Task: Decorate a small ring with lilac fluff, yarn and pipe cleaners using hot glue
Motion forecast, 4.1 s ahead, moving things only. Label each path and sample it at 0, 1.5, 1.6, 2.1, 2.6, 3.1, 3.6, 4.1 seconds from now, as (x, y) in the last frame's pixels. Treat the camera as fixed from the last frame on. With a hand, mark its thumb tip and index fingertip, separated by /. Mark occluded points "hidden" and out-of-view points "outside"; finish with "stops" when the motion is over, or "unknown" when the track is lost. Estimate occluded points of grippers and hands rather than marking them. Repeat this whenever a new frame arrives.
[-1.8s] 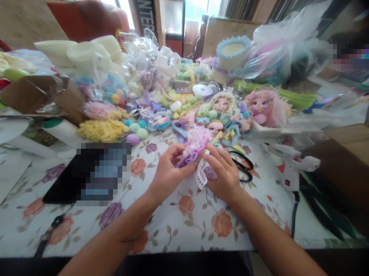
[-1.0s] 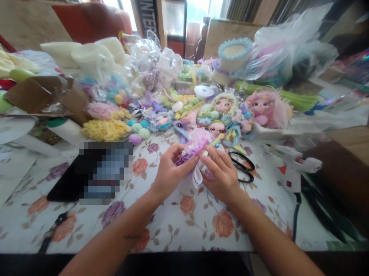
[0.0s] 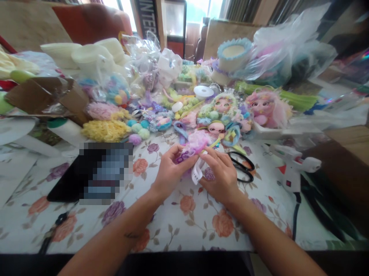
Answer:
lilac fluffy ring ornament with yellow pipe cleaner: (195, 149) (199, 149) (199, 149) (200, 148) (198, 150) (198, 150) (199, 150) (207, 141)
left hand: (199, 156)/(191, 156) (198, 160)/(197, 145) (198, 161)/(197, 146) (198, 160)/(194, 145) (199, 162)/(197, 147) (199, 161)/(194, 146) (198, 160)/(193, 146) (206, 159)/(214, 161)
right hand: (200, 168)/(199, 157) (198, 166)/(209, 149) (198, 166)/(209, 149) (198, 165)/(211, 154) (197, 167)/(210, 156) (197, 168)/(209, 154) (199, 165)/(208, 153) (206, 155)/(217, 141)

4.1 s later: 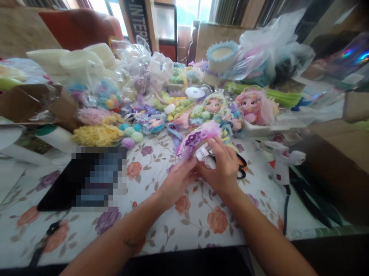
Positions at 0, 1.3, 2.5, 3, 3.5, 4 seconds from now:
lilac fluffy ring ornament with yellow pipe cleaner: (197, 141) (185, 144) (184, 146) stops
left hand: (197, 159)/(205, 159) (174, 148)/(175, 146) (175, 149)/(180, 145) (172, 149)/(176, 146) (181, 154)/(178, 159) (176, 152)/(178, 150)
right hand: (198, 154)/(207, 140) (197, 157)/(194, 154) (198, 156)/(191, 152) (198, 154)/(194, 150) (189, 173)/(178, 169) (197, 166)/(190, 166)

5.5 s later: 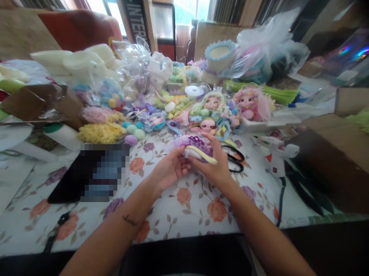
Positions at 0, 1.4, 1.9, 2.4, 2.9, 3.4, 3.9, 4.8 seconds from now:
lilac fluffy ring ornament with yellow pipe cleaner: (192, 146) (183, 141) (185, 140) (181, 137) (175, 134) (181, 137) stops
white hot glue gun: (278, 152) (278, 152) (278, 152) (243, 155) (213, 157) (212, 159) (212, 160) (216, 160)
right hand: (191, 156)/(199, 135) (173, 160)/(168, 158) (264, 158)/(273, 151) unknown

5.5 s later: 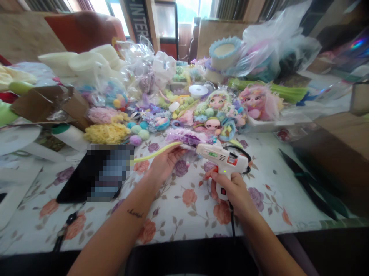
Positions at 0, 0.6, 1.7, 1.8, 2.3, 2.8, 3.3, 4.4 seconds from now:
lilac fluffy ring ornament with yellow pipe cleaner: (187, 138) (187, 138) (186, 138) (186, 137) (181, 135) (179, 135) (173, 132) (188, 139)
white hot glue gun: (224, 161) (224, 161) (225, 161) (225, 161) (288, 157) (284, 152) stops
left hand: (177, 144)/(179, 143) (177, 143)/(178, 142) (173, 141)/(172, 141) (172, 140)/(171, 140) (166, 139)/(168, 137) (173, 138)/(170, 138) (179, 139)/(174, 135) (175, 140)/(177, 140)
right hand: (211, 172)/(206, 179) (211, 173)/(212, 185) (212, 173)/(210, 182) (212, 173)/(208, 176) (269, 163)/(266, 170) (287, 165)/(293, 166) (179, 161)/(189, 158) (198, 148)/(197, 156)

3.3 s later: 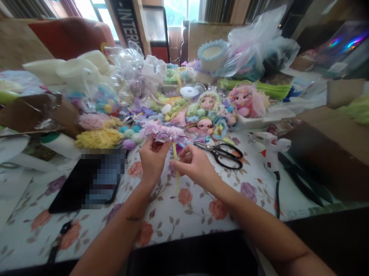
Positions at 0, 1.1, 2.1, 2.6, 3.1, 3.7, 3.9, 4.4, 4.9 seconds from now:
lilac fluffy ring ornament with yellow pipe cleaner: (165, 133) (180, 140) (183, 140) (186, 142) (185, 142) (179, 145) (176, 144) (170, 140) (160, 134)
left hand: (171, 140)/(167, 136) (168, 142)/(170, 142) (170, 140)/(173, 141) (172, 140)/(175, 141) (186, 150)/(178, 145) (173, 147)/(170, 148) (170, 145)/(166, 146) (158, 141)/(154, 143) (150, 139)/(146, 139)
right hand: (172, 161)/(182, 158) (191, 148)/(190, 155) (188, 151)/(191, 150) (190, 153)/(193, 153) (189, 152)/(192, 154) (181, 155)/(182, 163) (180, 157)/(179, 162) (218, 151)/(223, 151) (220, 151)/(221, 153)

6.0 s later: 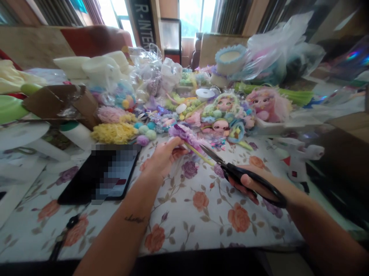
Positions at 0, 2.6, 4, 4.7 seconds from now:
black-handled scissors: hidden (226, 166) (235, 169) (224, 167)
left hand: (184, 140)/(183, 141) (191, 141)/(191, 144) (191, 143)/(189, 147) (192, 141)/(184, 140)

